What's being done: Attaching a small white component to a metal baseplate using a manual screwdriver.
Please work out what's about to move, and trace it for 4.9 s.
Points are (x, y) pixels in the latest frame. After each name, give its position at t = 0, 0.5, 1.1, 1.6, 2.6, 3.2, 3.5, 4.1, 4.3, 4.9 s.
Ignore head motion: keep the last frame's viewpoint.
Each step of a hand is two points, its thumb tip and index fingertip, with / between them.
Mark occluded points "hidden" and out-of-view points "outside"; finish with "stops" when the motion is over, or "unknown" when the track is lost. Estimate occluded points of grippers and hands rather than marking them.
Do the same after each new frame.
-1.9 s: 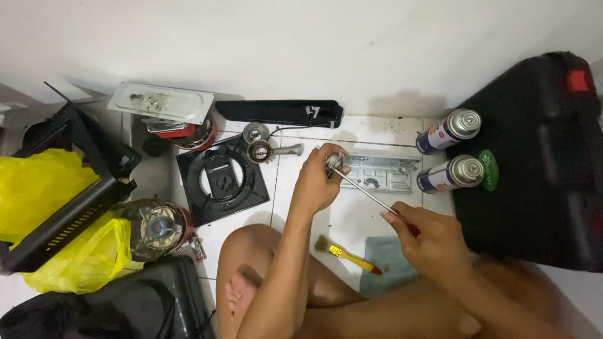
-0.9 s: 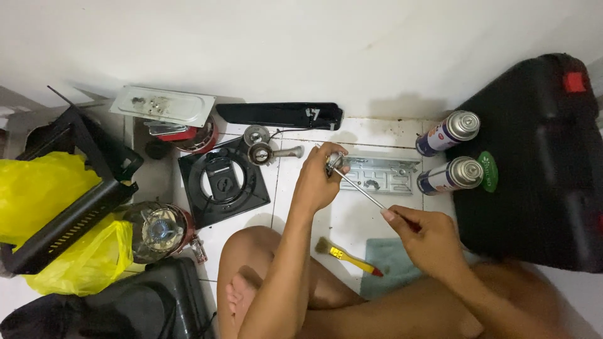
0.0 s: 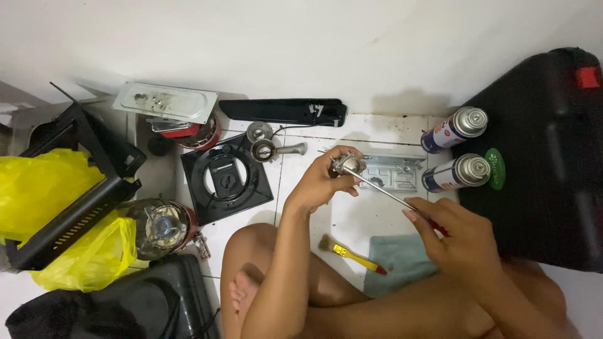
red-handled screwdriver: (401, 202) (398, 203) (391, 206) (387, 206) (383, 202) (409, 178) (397, 184) (389, 188) (387, 188) (387, 208)
metal gas valve with brass stem: (347, 165) (344, 164) (340, 159) (338, 160) (337, 160) (357, 160) (359, 157) (346, 166) (348, 166) (333, 173)
left hand: (356, 183)/(361, 157) (349, 186)/(360, 158) (352, 168)/(352, 148) (348, 170)/(351, 150) (346, 169)/(350, 150) (361, 168)/(363, 137) (362, 171)/(351, 138) (348, 180)/(329, 159) (353, 181)/(331, 161) (321, 166)/(330, 152)
right hand: (412, 220)/(411, 203) (411, 219)/(409, 205) (396, 219)/(399, 202) (393, 219)/(394, 208) (392, 217)/(390, 213) (409, 195)/(402, 193) (395, 199)/(389, 195) (389, 205)/(385, 203) (388, 206)/(384, 202) (388, 212)/(386, 211)

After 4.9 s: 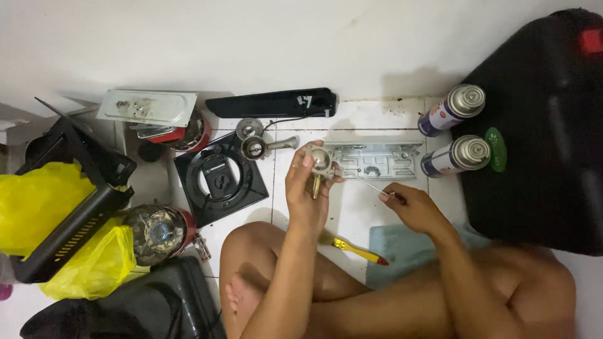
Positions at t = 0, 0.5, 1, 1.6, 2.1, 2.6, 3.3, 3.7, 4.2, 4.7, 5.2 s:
red-handled screwdriver: (385, 193) (375, 207) (378, 202) (359, 213) (355, 217) (368, 198) (388, 193) (395, 186) (366, 225) (435, 207) (442, 207)
metal gas valve with brass stem: (320, 162) (303, 145) (308, 162) (309, 161) (310, 153) (304, 163) (339, 159) (332, 157) (297, 146) (300, 149) (304, 150)
left hand: (306, 156)/(317, 141) (296, 138)/(311, 143) (307, 145)/(307, 143) (309, 145)/(306, 139) (315, 144)/(311, 135) (304, 143)/(306, 141) (326, 147)/(344, 143) (328, 149)/(334, 143) (286, 138)/(292, 130) (289, 141)/(299, 130) (294, 142)/(304, 131)
right hand: (386, 197)/(385, 196) (384, 211)/(381, 205) (393, 212)/(389, 204) (368, 215)/(365, 211) (366, 220)/(362, 214) (382, 209)/(379, 201) (402, 204)/(387, 195) (407, 198)/(395, 189) (374, 227)/(371, 225) (447, 213)/(445, 211) (453, 215)/(449, 212)

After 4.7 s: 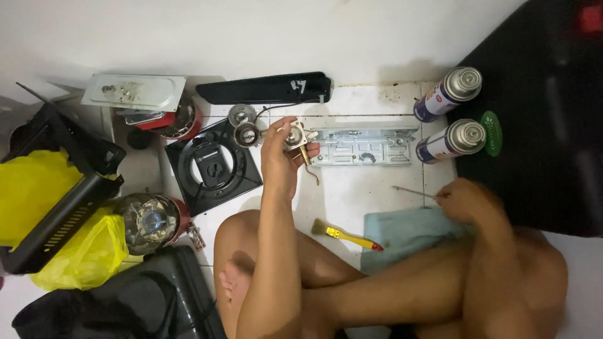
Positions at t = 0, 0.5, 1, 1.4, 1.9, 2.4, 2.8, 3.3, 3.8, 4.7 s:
red-handled screwdriver: (431, 196) (438, 196) (413, 190) (415, 183) (407, 183) (397, 183) (397, 180) (398, 180) (394, 177) (402, 174)
metal gas valve with brass stem: (295, 137) (299, 138) (313, 150) (342, 170) (344, 168) (343, 165) (341, 163) (343, 163) (344, 161) (331, 147)
left hand: (284, 128)/(294, 117) (288, 129)/(299, 119) (309, 134)/(318, 136) (347, 151)/(355, 159) (355, 158)/(356, 159) (346, 146)/(354, 148) (342, 143)/(351, 145) (343, 141)/(352, 144) (342, 139)/(351, 140) (322, 134)/(331, 125)
right hand: (442, 202)/(440, 200) (448, 203)/(444, 201) (431, 201)/(422, 193) (431, 196)/(416, 186) (420, 193)/(406, 186) (415, 193)/(402, 183) (417, 192)/(403, 182) (415, 190)/(401, 180) (409, 188)/(398, 178) (404, 186)/(407, 177)

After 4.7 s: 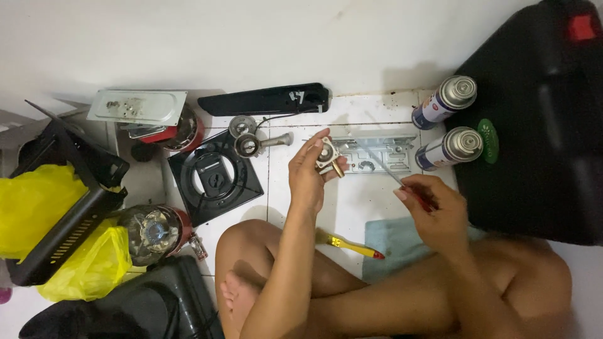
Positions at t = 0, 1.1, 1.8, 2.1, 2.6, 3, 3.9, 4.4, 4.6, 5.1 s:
red-handled screwdriver: (398, 180) (445, 181) (432, 184) (433, 184) (434, 184) (432, 185) (429, 186) (429, 185) (423, 182) (400, 184)
metal gas valve with brass stem: (327, 154) (356, 169) (358, 170) (358, 170) (358, 170) (357, 169) (356, 168) (355, 169) (350, 167) (331, 156)
left hand: (318, 142)/(326, 133) (358, 156)/(365, 159) (360, 157)/(367, 159) (359, 157)/(366, 158) (359, 157)/(366, 158) (356, 154)/(365, 159) (354, 154)/(361, 156) (356, 155)/(364, 158) (353, 153)/(360, 158) (332, 148)/(339, 142)
right hand: (400, 192)/(403, 182) (462, 181)/(494, 170) (437, 189)/(470, 173) (440, 186)/(476, 174) (441, 187)/(479, 174) (437, 191)/(476, 177) (436, 191)/(474, 180) (433, 191)/(468, 177) (427, 193)/(456, 176) (416, 189)/(438, 202)

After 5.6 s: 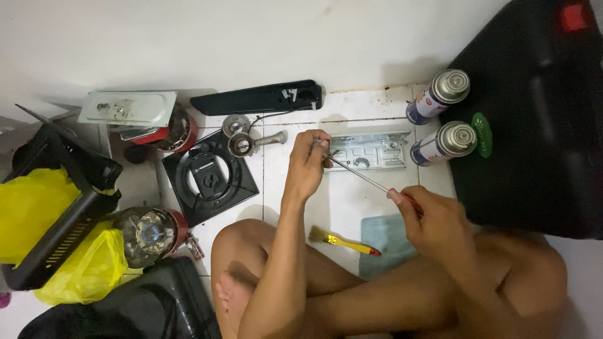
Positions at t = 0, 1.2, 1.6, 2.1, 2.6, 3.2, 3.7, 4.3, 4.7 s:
red-handled screwdriver: (382, 187) (371, 193) (368, 194) (374, 183) stops
left hand: (321, 141)/(330, 138) (308, 146)/(306, 132) (303, 134)/(301, 133) (303, 142)/(300, 137) (309, 147)/(302, 137) (308, 141)/(300, 134) (310, 139)/(301, 131) (311, 141)/(303, 133) (315, 141)/(306, 132)
right hand: (396, 198)/(400, 199) (388, 210)/(391, 208) (389, 206)/(381, 221) (391, 198)/(390, 182) (391, 207)/(396, 199) (387, 207)/(396, 195) (382, 211)/(399, 197) (384, 201)/(401, 197) (381, 209)/(399, 200)

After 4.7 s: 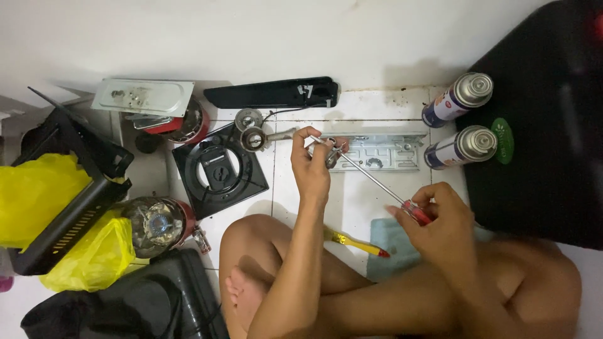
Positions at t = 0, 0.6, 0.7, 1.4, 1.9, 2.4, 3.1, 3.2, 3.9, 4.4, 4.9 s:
red-handled screwdriver: (387, 190) (391, 189) (392, 187) (393, 188) (393, 187) (386, 191) (372, 192) (372, 193) (371, 192) (380, 206) (368, 215)
metal gas valve with brass stem: (330, 153) (333, 154) (333, 154) (334, 153) (334, 153) (336, 152) (333, 150) (334, 150) (333, 149) (297, 144) (329, 174)
left hand: (332, 140)/(322, 131) (335, 141)/(327, 132) (334, 140)/(325, 132) (334, 140)/(327, 130) (334, 138)/(327, 129) (341, 141)/(332, 128) (332, 146)/(329, 132) (332, 146)/(330, 133) (335, 143)/(330, 128) (296, 126)/(282, 125) (326, 155)/(330, 157)
right hand: (396, 212)/(414, 204) (402, 210)/(419, 202) (403, 204)/(417, 199) (403, 203)/(414, 198) (406, 206)/(417, 196) (402, 213)/(400, 200) (384, 212)/(386, 202) (385, 211)/(386, 202) (386, 205)/(379, 206) (393, 214)/(387, 211) (369, 196)/(364, 190)

